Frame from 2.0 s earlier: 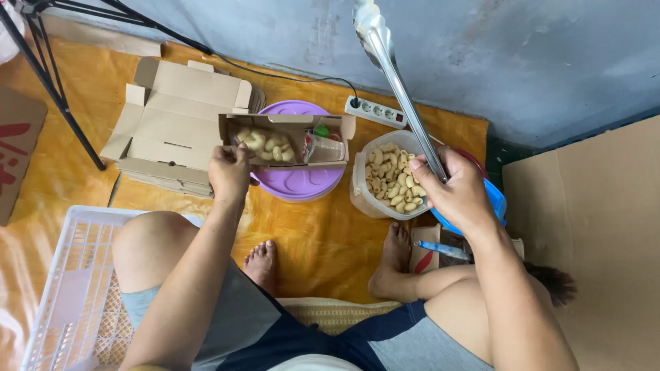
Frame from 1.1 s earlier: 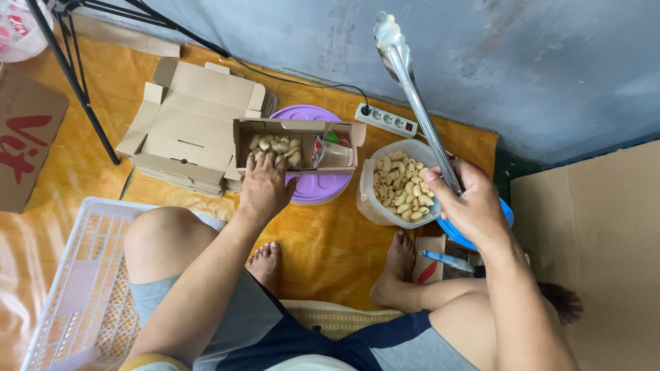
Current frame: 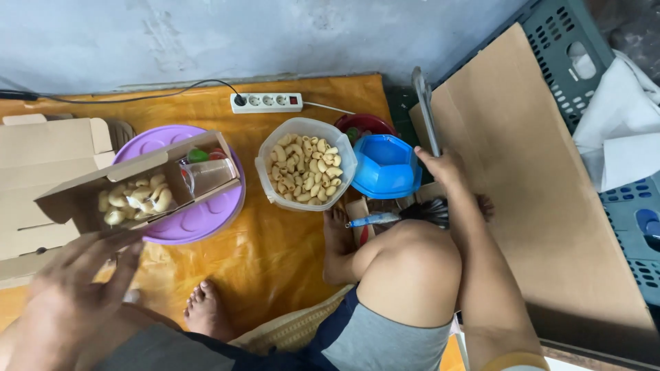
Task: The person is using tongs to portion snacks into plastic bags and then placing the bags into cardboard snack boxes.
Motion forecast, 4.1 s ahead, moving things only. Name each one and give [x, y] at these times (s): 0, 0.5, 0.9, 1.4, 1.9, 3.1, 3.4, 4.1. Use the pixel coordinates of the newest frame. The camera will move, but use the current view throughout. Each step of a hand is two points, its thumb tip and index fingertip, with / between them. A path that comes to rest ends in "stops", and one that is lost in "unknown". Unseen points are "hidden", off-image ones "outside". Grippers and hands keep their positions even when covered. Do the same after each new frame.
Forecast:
assembled cardboard snack box: [144, 188] [144, 188] [144, 188] [144, 188] [144, 188] [144, 188] [144, 188] [162, 168]
metal tongs: [426, 111] [416, 129] [439, 118] [431, 84] [355, 95] [304, 41] [191, 65] [231, 75]
blue hexagonal lid: [386, 166] [384, 167] [394, 163] [370, 144] [307, 162] [287, 174] stops
left hand: [135, 244]/[136, 236] [80, 267]/[80, 258] [81, 264]/[85, 260] [209, 256]/[211, 246] [285, 189]/[264, 193] [57, 185]/[70, 187] outside/[21, 202] [74, 177]/[74, 172]
right hand: [415, 147]/[436, 154] [400, 155]/[423, 167] [416, 153]/[437, 156] [407, 135]/[414, 136] [341, 150]/[358, 150] [309, 101]/[328, 105] [205, 116]/[240, 130] [235, 141]/[258, 137]

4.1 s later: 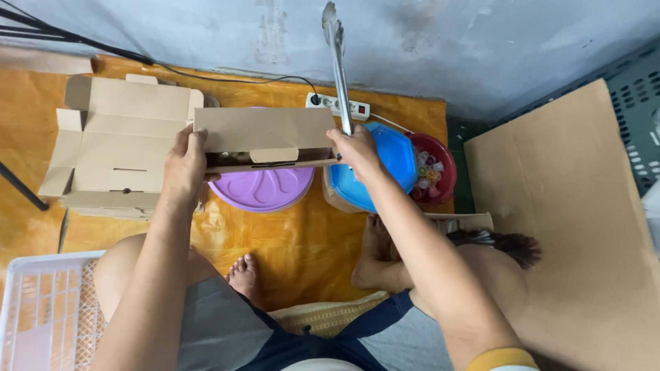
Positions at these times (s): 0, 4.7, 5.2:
metal tongs: [339, 72] [448, 312] [448, 312]
small clear plastic bag: hidden [468, 357] [487, 364]
right hand: [328, 129]/[343, 131] [472, 366]/[472, 363] outside/[504, 370]

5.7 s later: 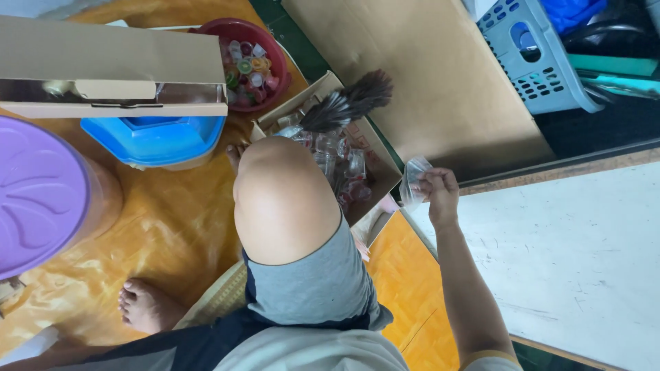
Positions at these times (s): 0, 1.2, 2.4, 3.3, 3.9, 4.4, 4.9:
assembled cardboard snack box: [108, 68] [117, 79] stops
round purple lid: [26, 196] [26, 196] [26, 196] [26, 196] [2, 186] [71, 158] [143, 165]
small clear plastic bag: [415, 181] outside outside outside outside outside outside
left hand: [35, 153]/[32, 135] outside outside outside outside outside outside
right hand: [429, 177]/[431, 174] outside outside [33, 216]/[76, 204] [55, 198]/[77, 176] [123, 209]/[124, 214] [180, 204]/[179, 208]

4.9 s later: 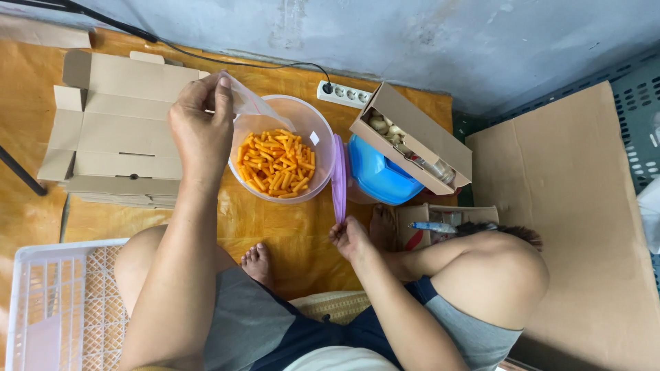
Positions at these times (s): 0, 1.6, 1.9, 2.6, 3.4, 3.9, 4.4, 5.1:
metal tongs: [641, 263] hidden hidden hidden [315, 174] [314, 177] [304, 172] [325, 163]
small clear plastic bag: [254, 103] hidden [269, 129] [270, 126] [262, 127] [266, 131] [265, 133] [260, 133]
right hand: [343, 220]/[340, 223] [450, 278]/[457, 289] [443, 302]/[441, 308] unknown

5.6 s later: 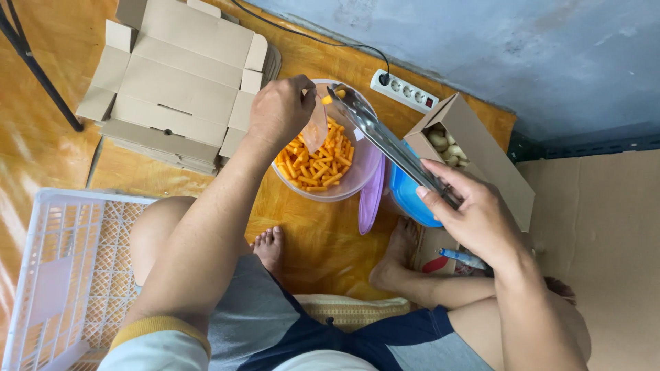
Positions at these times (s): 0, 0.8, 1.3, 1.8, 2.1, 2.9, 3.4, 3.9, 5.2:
metal tongs: [392, 144] [374, 156] [374, 158] [380, 172] [346, 179] [408, 155] [388, 152] [397, 149] [411, 151]
small clear plastic bag: [316, 122] [332, 126] [339, 131] [319, 105] [318, 108] [315, 110] [323, 119] [323, 116] [326, 93]
orange snack stick: hidden hidden hidden hidden hidden [346, 116] [325, 109] hidden hidden
left hand: [309, 96]/[309, 92] [331, 117]/[333, 116] [334, 127]/[332, 129] [298, 87]/[301, 90] [301, 90]/[303, 88] [297, 92]/[305, 91] [313, 99]/[316, 98] [313, 97]/[316, 99] [311, 71]/[315, 68]
right hand: [425, 192]/[423, 160] [401, 193]/[401, 166] [403, 195]/[405, 164] [406, 198]/[415, 180] [370, 205]/[373, 185] [434, 191]/[438, 171] [419, 187]/[421, 163] [426, 186]/[433, 161] [432, 185]/[440, 162]

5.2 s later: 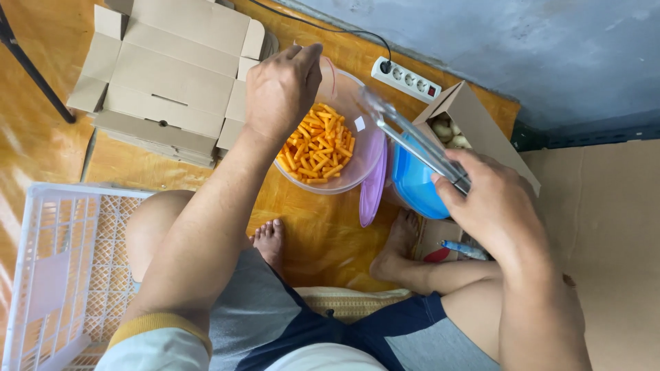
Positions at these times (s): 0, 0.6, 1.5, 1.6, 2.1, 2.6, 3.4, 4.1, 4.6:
metal tongs: [415, 142] [333, 158] [382, 143] [389, 142] [419, 131] [384, 122] [406, 108] [418, 125] [411, 125]
small clear plastic bag: [326, 80] [325, 90] [319, 53] [319, 55] [314, 59] [314, 67] [315, 62] [320, 55] [320, 55]
orange snack stick: hidden hidden [324, 104] [330, 98] [339, 55] [319, 59] hidden hidden hidden
left hand: [309, 57]/[314, 55] [306, 70]/[307, 78] [308, 41]/[320, 27] [304, 41]/[317, 28] [295, 43]/[306, 29] [304, 49]/[308, 36] [302, 43]/[312, 28] stops
right hand: [436, 177]/[444, 153] [363, 179]/[359, 161] [405, 174]/[408, 154] [412, 175]/[417, 153] [448, 181]/[459, 156] [416, 166]/[424, 141] [429, 164]/[445, 134] [434, 169]/[447, 142] [432, 173]/[443, 145]

